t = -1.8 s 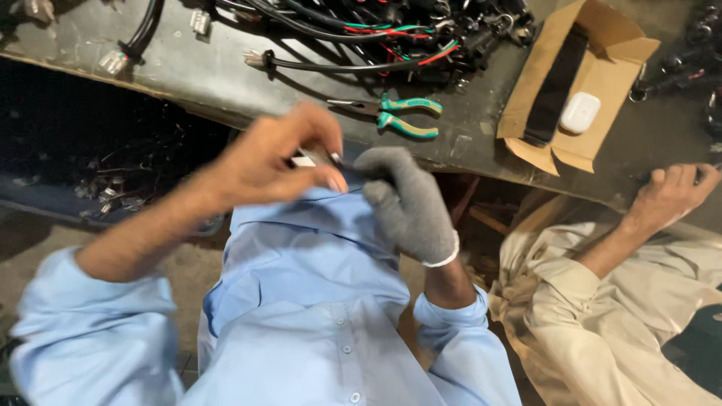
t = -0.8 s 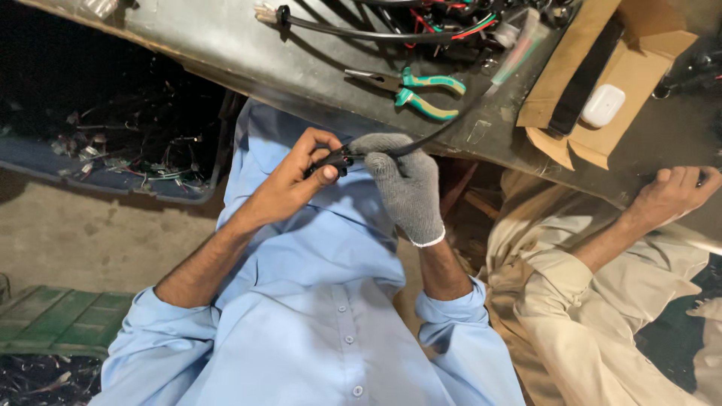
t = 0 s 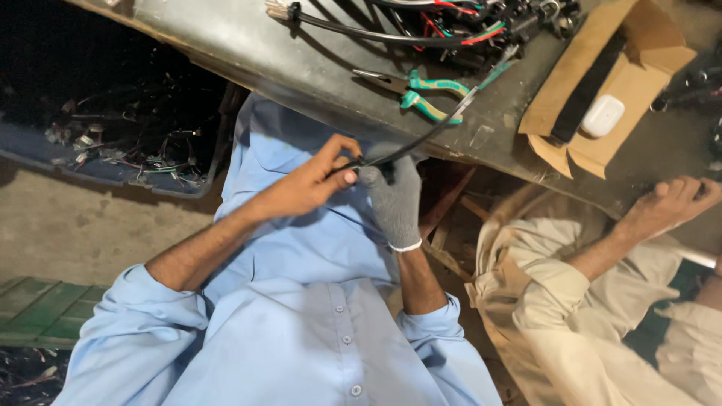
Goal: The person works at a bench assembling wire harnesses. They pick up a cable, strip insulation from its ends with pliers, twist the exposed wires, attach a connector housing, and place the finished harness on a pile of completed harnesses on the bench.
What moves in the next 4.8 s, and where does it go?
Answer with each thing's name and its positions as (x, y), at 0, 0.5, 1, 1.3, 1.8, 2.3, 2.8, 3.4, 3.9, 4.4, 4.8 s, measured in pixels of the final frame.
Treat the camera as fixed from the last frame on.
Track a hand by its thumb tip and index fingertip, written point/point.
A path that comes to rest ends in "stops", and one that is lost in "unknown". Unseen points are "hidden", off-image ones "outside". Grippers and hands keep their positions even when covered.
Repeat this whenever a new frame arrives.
green and yellow pliers: (413, 90) (413, 90) (359, 171) (356, 164) (360, 170) (352, 169) (359, 168) (353, 170) (417, 94) (424, 87) (424, 87)
black wire harness with switch: (423, 140) (411, 114) (411, 127) (411, 138) (396, 113) (401, 113) (408, 116) (387, 110) hidden hidden hidden
black wire harness with switch: (395, 38) (395, 38) (395, 38) (395, 38) (395, 38) (395, 38) (395, 38) (395, 38) (395, 38) (450, 182) (373, 166)
left hand: (359, 174)/(363, 156) (343, 149)/(347, 122) (340, 174)/(333, 144) (338, 180)/(332, 155) (339, 169)/(327, 135) (335, 154)/(332, 126) (337, 152)/(338, 143) (331, 158)/(317, 135) (262, 81)/(218, 47) (407, 155)/(426, 144) (352, 145)/(334, 125)
right hand: (365, 166)/(370, 157) (385, 150)/(395, 140) (333, 169)/(341, 157) (340, 160)/(342, 140) (342, 180)/(352, 164) (335, 177)/(352, 158) (333, 160)/(347, 148) (340, 174)/(349, 152) (391, 98)/(423, 77) (451, 163)/(467, 146) (392, 168)/(383, 161)

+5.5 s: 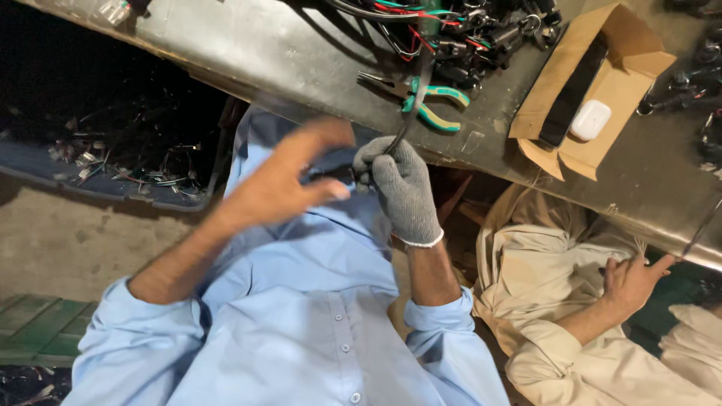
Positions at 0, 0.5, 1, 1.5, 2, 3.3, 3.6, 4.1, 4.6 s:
green and yellow pliers: (414, 96) (414, 96) (414, 96) (414, 96) (358, 182) (347, 176) (346, 174) (349, 167) (384, 151)
black wire harness with switch: (400, 135) (422, 143) (420, 147) (406, 111) (406, 144) (390, 140) (387, 135) (390, 132) (198, 144)
left hand: (334, 191)/(333, 133) (343, 182)/(350, 166) (346, 181)/(352, 160) (344, 148)/(347, 119) (338, 187)/(330, 159) (333, 160)/(328, 134) (328, 148)/(330, 125) (338, 162)/(328, 131) (239, 145)/(179, 118)
right hand: (370, 161)/(364, 157) (350, 180)/(360, 166) (355, 179)/(363, 166) (389, 151)/(401, 137) (338, 183)/(346, 162) (328, 179)/(344, 173) (328, 182)/(347, 167) (328, 166)/(343, 157) (367, 146)/(377, 127)

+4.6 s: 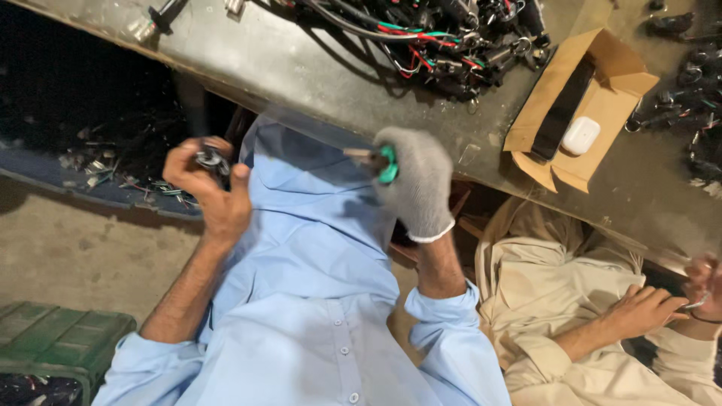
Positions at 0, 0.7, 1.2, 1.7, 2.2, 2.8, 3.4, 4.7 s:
green and yellow pliers: (385, 162) (407, 119) (407, 119) (407, 119) (407, 119) (407, 119) (407, 119) (357, 188)
black wire harness with switch: hidden outside (363, 170) (349, 171) (419, 137) (422, 157) (414, 146) (387, 144)
left hand: (247, 155)/(191, 128) outside (352, 173)/(345, 134) (343, 158)/(328, 144) (346, 188)/(341, 160) (349, 183)/(355, 167) (352, 188)/(359, 166) (332, 190)/(323, 167)
right hand: (368, 158)/(378, 139) (419, 131)/(453, 101) (384, 187)/(380, 169) (355, 190)/(349, 175) (376, 167)/(367, 162) (348, 191)/(367, 176) (359, 178)/(365, 174) (340, 196)/(350, 180)

